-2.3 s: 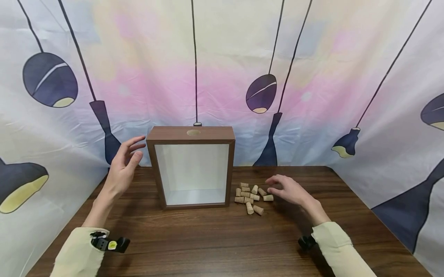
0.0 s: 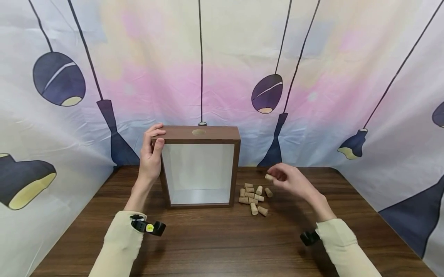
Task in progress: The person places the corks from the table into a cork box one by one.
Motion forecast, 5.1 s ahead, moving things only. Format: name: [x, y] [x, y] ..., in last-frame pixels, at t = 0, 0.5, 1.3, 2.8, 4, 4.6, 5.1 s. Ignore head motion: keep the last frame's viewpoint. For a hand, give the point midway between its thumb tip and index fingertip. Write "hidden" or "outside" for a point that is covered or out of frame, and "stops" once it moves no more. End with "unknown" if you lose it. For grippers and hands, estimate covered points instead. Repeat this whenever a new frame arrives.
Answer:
tan wine cork: [269, 178] [266, 164] [256, 141] [201, 127] [203, 188] [223, 195] [223, 195]
right hand: [265, 178] [262, 163] [252, 140] [195, 127] [192, 127] [226, 128] [248, 143]

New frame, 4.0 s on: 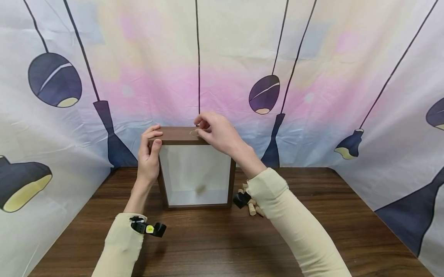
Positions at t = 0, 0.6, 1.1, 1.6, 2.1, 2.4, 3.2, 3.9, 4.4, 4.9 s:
tan wine cork: [201, 189] [221, 196] stops
tan wine cork: [266, 193] [266, 193] [266, 193] [266, 193] [266, 193] [266, 193] [266, 193] [265, 189] [264, 180] [260, 167]
right hand: [190, 128] [224, 129] [246, 143] [255, 162] [257, 177] [258, 184] [257, 193] [258, 188] [256, 179] [251, 168]

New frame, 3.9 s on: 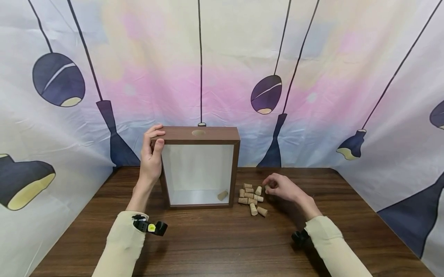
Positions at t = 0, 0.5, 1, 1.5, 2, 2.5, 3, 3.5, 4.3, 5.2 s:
tan wine cork: [267, 189] [266, 180] [262, 167] [255, 154] [249, 140] [236, 132] [218, 128] [205, 129] [198, 131] [200, 185]
right hand: [259, 188] [257, 179] [253, 168] [246, 154] [241, 141] [227, 133] [209, 130] [196, 133] [188, 131] [190, 130]

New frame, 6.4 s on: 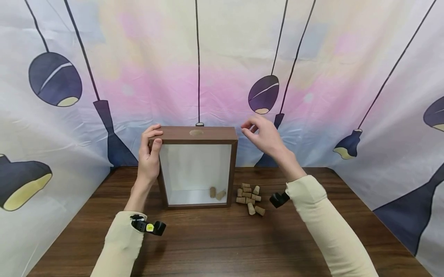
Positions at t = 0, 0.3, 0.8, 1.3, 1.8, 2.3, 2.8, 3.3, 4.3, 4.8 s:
tan wine cork: [257, 190] [257, 190] [257, 190] [257, 190] [257, 190] [257, 190] [257, 190] [256, 184] [252, 152] [246, 134]
right hand: [237, 129] [242, 137] [244, 155] [248, 172] [250, 184] [251, 189] [251, 188] [250, 182] [247, 153] [242, 136]

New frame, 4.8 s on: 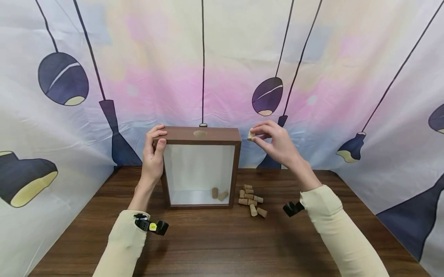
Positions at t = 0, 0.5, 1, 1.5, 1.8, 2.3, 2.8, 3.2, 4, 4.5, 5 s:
tan wine cork: [250, 135] [238, 126] [217, 125] [204, 130] [202, 133] [200, 132] [205, 184] [183, 193] stops
right hand: [246, 137] [233, 127] [211, 124] [199, 131] [196, 131] [193, 131] [198, 131] [217, 130] [241, 144] [242, 164] [241, 179]

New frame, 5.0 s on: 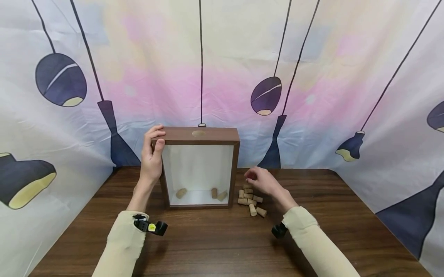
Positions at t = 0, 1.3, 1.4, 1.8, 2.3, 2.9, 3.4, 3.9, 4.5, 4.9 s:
tan wine cork: [247, 186] [250, 181] [250, 180] [252, 171] [252, 160] [251, 139] [239, 127] [217, 131] [202, 131] [200, 133]
right hand: [240, 179] [244, 183] [245, 182] [247, 173] [248, 160] [249, 139] [237, 128] [214, 130] [200, 132] [194, 132]

